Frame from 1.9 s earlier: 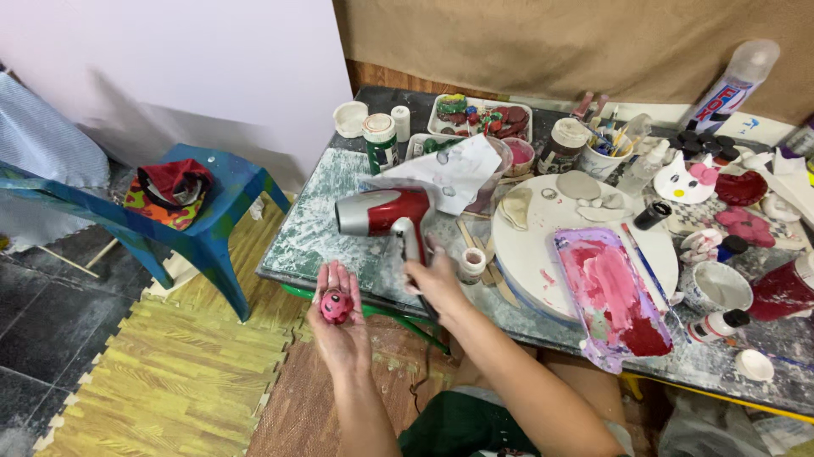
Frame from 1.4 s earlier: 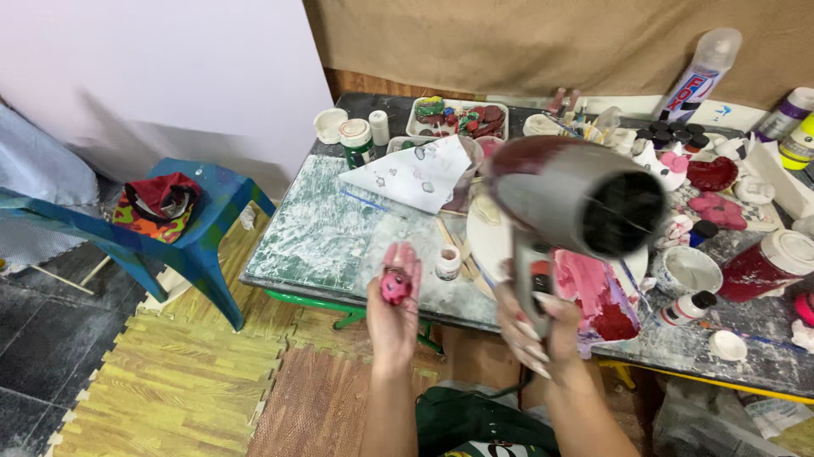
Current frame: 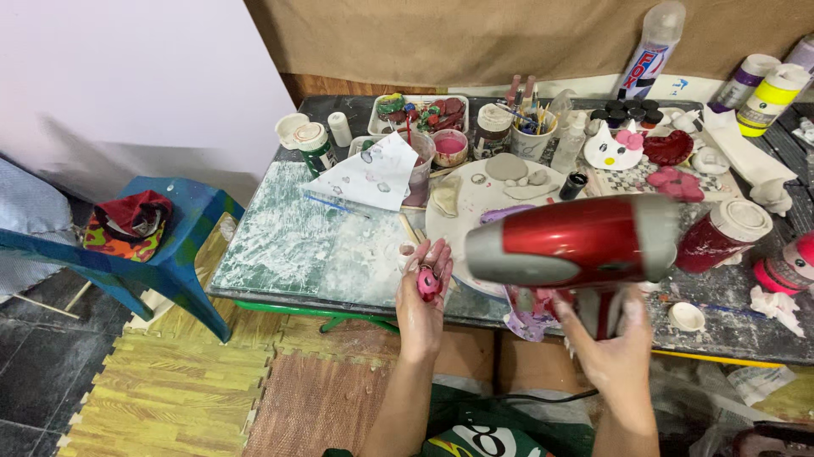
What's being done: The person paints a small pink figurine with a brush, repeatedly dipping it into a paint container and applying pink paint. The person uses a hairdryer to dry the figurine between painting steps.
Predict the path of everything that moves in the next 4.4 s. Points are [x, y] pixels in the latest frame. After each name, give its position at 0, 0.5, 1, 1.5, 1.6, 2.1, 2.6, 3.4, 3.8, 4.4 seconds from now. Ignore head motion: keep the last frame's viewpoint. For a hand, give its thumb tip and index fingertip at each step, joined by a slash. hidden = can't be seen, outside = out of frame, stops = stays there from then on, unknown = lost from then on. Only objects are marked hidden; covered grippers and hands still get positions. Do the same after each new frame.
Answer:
red and silver hairdryer: [579, 244] [490, 269] [529, 248] [597, 239] [619, 242] [497, 270] [492, 273] [341, 229] [344, 229] [353, 227]
small pink figurine: [427, 283] [421, 284] [414, 285] [415, 285] [415, 282] [407, 285] [403, 286] [290, 311] [306, 304] [438, 285]
left hand: [409, 266]/[427, 243] [399, 267]/[410, 241] [396, 271]/[408, 242] [396, 267]/[416, 240] [395, 265]/[414, 240] [389, 268]/[401, 241] [383, 274]/[393, 246] [268, 311]/[264, 280] [284, 300]/[286, 268] [424, 267]/[443, 247]
right hand: [563, 308]/[592, 288] [514, 317]/[542, 297] [530, 307]/[561, 274] [574, 307]/[553, 278] [594, 307]/[555, 291] [514, 317]/[539, 294] [513, 319]/[542, 289] [351, 278]/[371, 259] [365, 275]/[375, 249] [512, 337]/[588, 299]

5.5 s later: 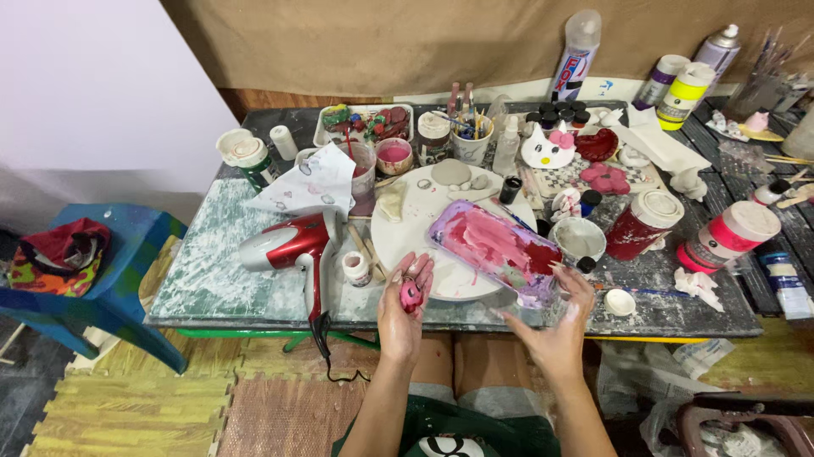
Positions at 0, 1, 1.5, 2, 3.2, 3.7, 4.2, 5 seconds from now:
small pink figurine: [410, 296] [411, 300] [407, 302] [405, 297] [411, 271] [395, 257] [388, 255] [353, 325]
blue-handled paintbrush: [523, 222] [523, 222] [531, 239] [541, 245] [525, 245] [528, 251] [533, 257] [408, 249]
purple paint palette tray: [497, 249] [468, 252] [468, 252] [468, 252] [468, 252] [447, 252] stops
left hand: [394, 275]/[412, 256] [396, 280]/[413, 260] [392, 285]/[409, 262] [389, 278]/[409, 257] [396, 255]/[412, 234] [383, 247]/[388, 228] [374, 240]/[380, 219] [342, 308]/[336, 279]
right hand: [510, 308]/[563, 271] [521, 324]/[536, 306] [552, 282]/[558, 265] [562, 261]/[561, 250] [536, 242]/[529, 245] [545, 249]/[536, 251] [549, 259]/[532, 255] [406, 242]/[401, 244]

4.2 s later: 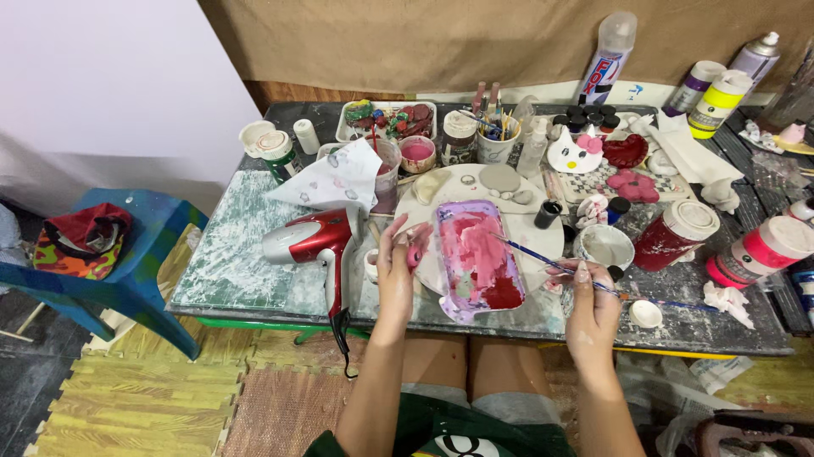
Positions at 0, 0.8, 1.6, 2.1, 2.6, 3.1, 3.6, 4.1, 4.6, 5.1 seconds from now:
small pink figurine: [413, 255] [373, 322] [379, 324] [383, 333] [380, 336] [380, 333] [375, 312] [378, 316] [401, 332] [402, 322]
blue-handled paintbrush: [560, 267] [422, 251] [421, 309] [431, 325] [429, 329] [438, 314] [573, 282] [537, 279] [541, 280] [551, 276]
small white paint jar: [373, 264] [373, 264] [394, 282] [405, 294] [401, 301] [397, 292] [380, 271] [371, 271] [382, 267] [382, 267]
left hand: [401, 239]/[407, 219] [364, 305]/[359, 275] [368, 299]/[378, 271] [374, 308]/[388, 283] [369, 306]/[387, 287] [369, 304]/[384, 280] [362, 292]/[366, 265] [369, 299]/[358, 270] [388, 313]/[372, 286] [385, 304]/[386, 287]
right hand: [582, 270]/[563, 265] [437, 244]/[431, 245] [426, 320]/[422, 308] [434, 335]/[427, 317] [436, 345]/[430, 329] [445, 316]/[440, 314] [605, 290]/[590, 289] [557, 290]/[550, 280] [559, 288]/[552, 279] [570, 278]/[560, 275]

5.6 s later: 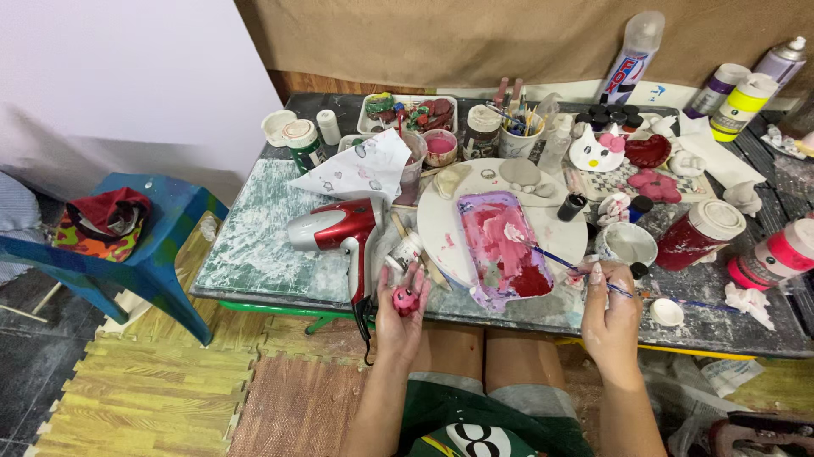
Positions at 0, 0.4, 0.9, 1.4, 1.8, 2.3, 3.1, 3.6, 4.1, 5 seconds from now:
small pink figurine: [404, 300] [409, 283] [395, 309] [413, 326] [449, 232] [460, 225] stops
blue-handled paintbrush: [576, 269] [580, 268] [577, 270] [576, 268] [564, 272] [575, 260] [572, 250] [570, 252] [561, 249] [552, 233]
small white paint jar: [404, 253] [410, 249] [387, 265] stops
left hand: [386, 284]/[385, 267] [395, 265]/[397, 241] [375, 289]/[378, 273] [394, 304]/[396, 282] [431, 214]/[445, 195] [445, 213]/[448, 190] stops
right hand: [597, 271]/[587, 272] [597, 270]/[590, 272] [592, 268]/[582, 269] [592, 268]/[579, 270] [586, 276]/[573, 273] [594, 266]/[581, 263] [589, 262]/[580, 251] [593, 250]/[586, 248] [579, 250]/[572, 245] [573, 235]/[563, 237]

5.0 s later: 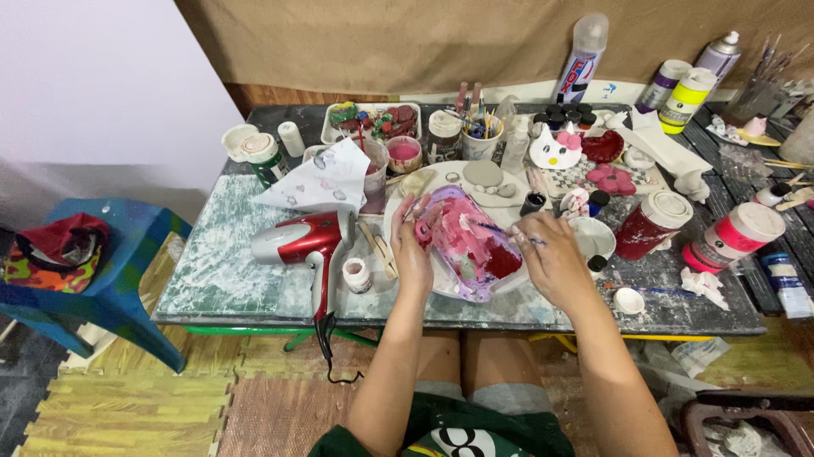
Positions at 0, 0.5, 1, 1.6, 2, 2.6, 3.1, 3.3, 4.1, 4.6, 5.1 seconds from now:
blue-handled paintbrush: [509, 232] [527, 225] [522, 229] [510, 220] [513, 231] [529, 231] [522, 201] [525, 205] [515, 215] [513, 216] [507, 211]
right hand: [527, 233]/[519, 235] [543, 220]/[543, 228] [536, 223]/[536, 234] [523, 215]/[528, 225] [529, 216]/[530, 230] [539, 213]/[531, 228] [517, 203]/[519, 206] [512, 205]/[518, 211] [505, 211]/[511, 219] [505, 209]/[515, 215] [498, 207]/[506, 212]

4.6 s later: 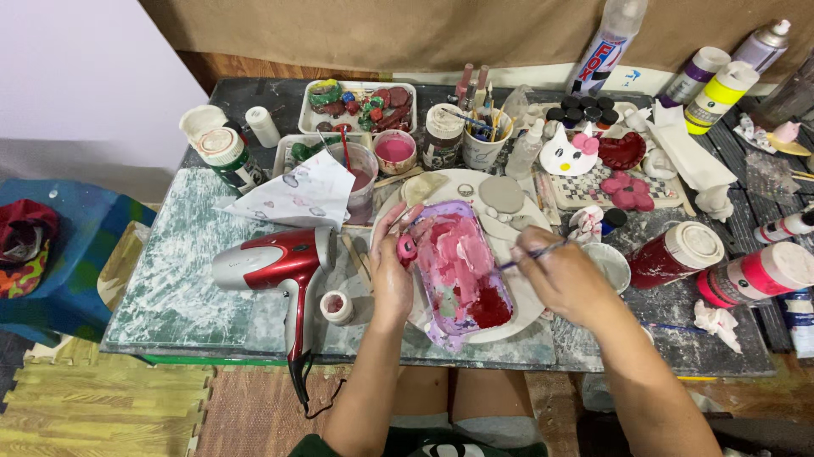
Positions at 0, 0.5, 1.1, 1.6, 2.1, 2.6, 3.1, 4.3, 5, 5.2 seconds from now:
small pink figurine: [406, 248] [407, 247] [406, 247] [406, 247] [406, 246] [406, 246] [405, 249] [449, 351] [448, 368] [441, 367]
blue-handled paintbrush: [524, 258] [517, 252] [532, 232] [508, 225] [535, 253] [531, 280] [578, 253] [566, 456] outside outside
left hand: [393, 230]/[403, 205] [393, 229]/[404, 205] [391, 230]/[403, 205] [391, 229]/[402, 205] [390, 228]/[403, 203] [393, 231]/[403, 204] [392, 232]/[403, 206] [427, 319]/[452, 284] [424, 341]/[431, 302] [420, 343]/[425, 300]
right hand: [515, 249]/[526, 256] [507, 246]/[516, 251] [519, 231]/[524, 236] [510, 223]/[514, 228] [530, 243]/[533, 251] [521, 272]/[525, 269] [592, 244]/[581, 255] outside outside outside

